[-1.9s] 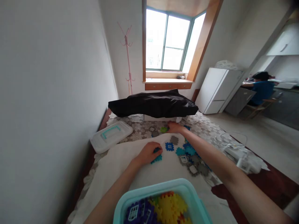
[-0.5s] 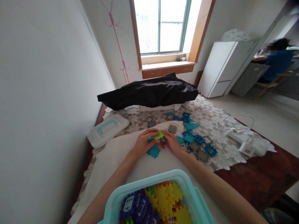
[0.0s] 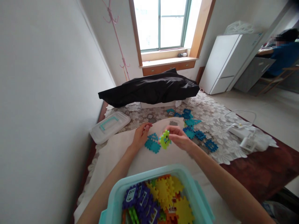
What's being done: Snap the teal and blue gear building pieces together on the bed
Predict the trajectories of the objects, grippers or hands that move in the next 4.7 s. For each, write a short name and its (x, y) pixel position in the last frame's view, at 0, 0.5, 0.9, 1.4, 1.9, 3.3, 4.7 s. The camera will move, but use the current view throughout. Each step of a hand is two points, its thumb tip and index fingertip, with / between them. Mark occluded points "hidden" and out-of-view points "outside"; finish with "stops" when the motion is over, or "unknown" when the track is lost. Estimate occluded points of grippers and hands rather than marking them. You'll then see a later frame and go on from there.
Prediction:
teal square gear piece: (154, 146) (154, 146) (154, 146) (154, 146) (154, 148) (150, 144) (149, 140)
blue gear piece with window: hidden (168, 131) (166, 134) (164, 143) (166, 144) (165, 136) (165, 136)
teal square gear piece: (180, 136) (180, 136) (180, 136) (180, 136) (180, 136) (177, 134) (161, 152)
left hand: (149, 126)/(152, 125) (154, 132)/(156, 130) (149, 136)/(155, 132) (151, 140)/(155, 138) (157, 155)/(157, 144) (153, 147)/(155, 143) (151, 144)/(150, 133)
right hand: (168, 137)/(162, 137) (169, 132)/(166, 125) (167, 138)/(164, 128) (166, 147)/(161, 134) (165, 149)/(164, 141) (176, 134)/(175, 129) (159, 160)/(156, 147)

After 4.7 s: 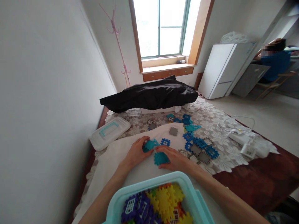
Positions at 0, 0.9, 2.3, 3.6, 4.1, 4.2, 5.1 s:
teal square gear piece: (149, 146) (156, 156) (154, 154) (149, 154) (146, 149) (146, 149) (146, 146)
teal square gear piece: (161, 159) (163, 154) (156, 154) hidden hidden hidden hidden
left hand: (151, 150)/(150, 139) (161, 167)/(163, 152) (156, 160)/(156, 155) (150, 156)/(154, 156) (147, 149)/(151, 149) (147, 149)/(151, 148) (146, 147)/(150, 146)
right hand: (160, 168)/(156, 153) (182, 141)/(177, 138) unknown

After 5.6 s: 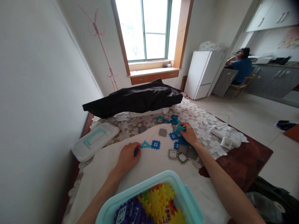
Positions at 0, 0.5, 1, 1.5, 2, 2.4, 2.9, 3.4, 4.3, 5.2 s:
teal square gear piece: (136, 151) (138, 152) (138, 153) (140, 155) (140, 155) (143, 158) (144, 160) (139, 158) (140, 156) (139, 159)
teal triangular gear piece: (146, 145) (146, 145) (145, 147) (143, 152) hidden hidden hidden hidden hidden hidden
teal gear pieces: (181, 128) (179, 130) (178, 131) (173, 133) (141, 153) (144, 156) (144, 158) (143, 157) (140, 154) hidden
blue gear piece: hidden hidden hidden hidden hidden hidden hidden hidden (139, 131) (156, 144)
left hand: (138, 151)/(141, 148) (141, 152)/(143, 147) (142, 152)/(144, 149) (145, 155)/(147, 145) (146, 159)/(143, 141) (149, 166)/(149, 142) (146, 163)/(151, 156) (143, 157)/(144, 158) (144, 159)/(146, 151) (140, 148)/(141, 147)
right hand: (181, 130)/(179, 125) (177, 132)/(175, 128) (179, 130)/(175, 129) (172, 132)/(169, 128) (143, 153)/(138, 149) (149, 157)/(141, 145) (155, 146)/(150, 147) (139, 136)/(135, 136) (139, 131)/(137, 128) (151, 121)/(151, 123)

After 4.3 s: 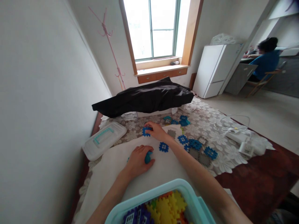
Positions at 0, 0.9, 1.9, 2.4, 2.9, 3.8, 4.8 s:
blue gear piece: (147, 131) (165, 146) stops
blue gear piece: (183, 139) (183, 139) (183, 139) (183, 139) (183, 139) (181, 138) (165, 145)
left hand: (152, 161)/(154, 152) (147, 149)/(149, 149) (150, 152)/(150, 152) stops
right hand: (147, 132)/(144, 128) (159, 121)/(159, 123) (171, 124)/(173, 119) (172, 125)/(175, 120) (173, 121)/(172, 120) (181, 142)/(182, 137) (171, 145)/(166, 142)

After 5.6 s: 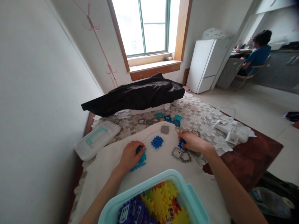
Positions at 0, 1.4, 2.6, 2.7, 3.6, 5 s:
blue gear piece: (182, 144) (157, 141) stops
dark teal gear piece: hidden hidden (190, 139) (189, 140) (174, 137) (175, 136)
right hand: (185, 146)/(180, 142) (162, 133)/(161, 132) (185, 138)/(188, 134) (190, 145)/(191, 136) (171, 131)/(172, 131) (162, 121)/(163, 116)

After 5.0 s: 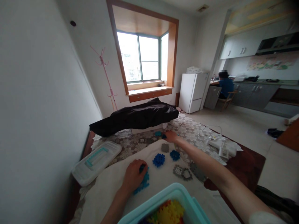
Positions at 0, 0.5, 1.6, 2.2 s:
right hand: (163, 139)/(163, 134) (165, 139)/(165, 137) (192, 157)/(194, 150) (200, 163)/(199, 161)

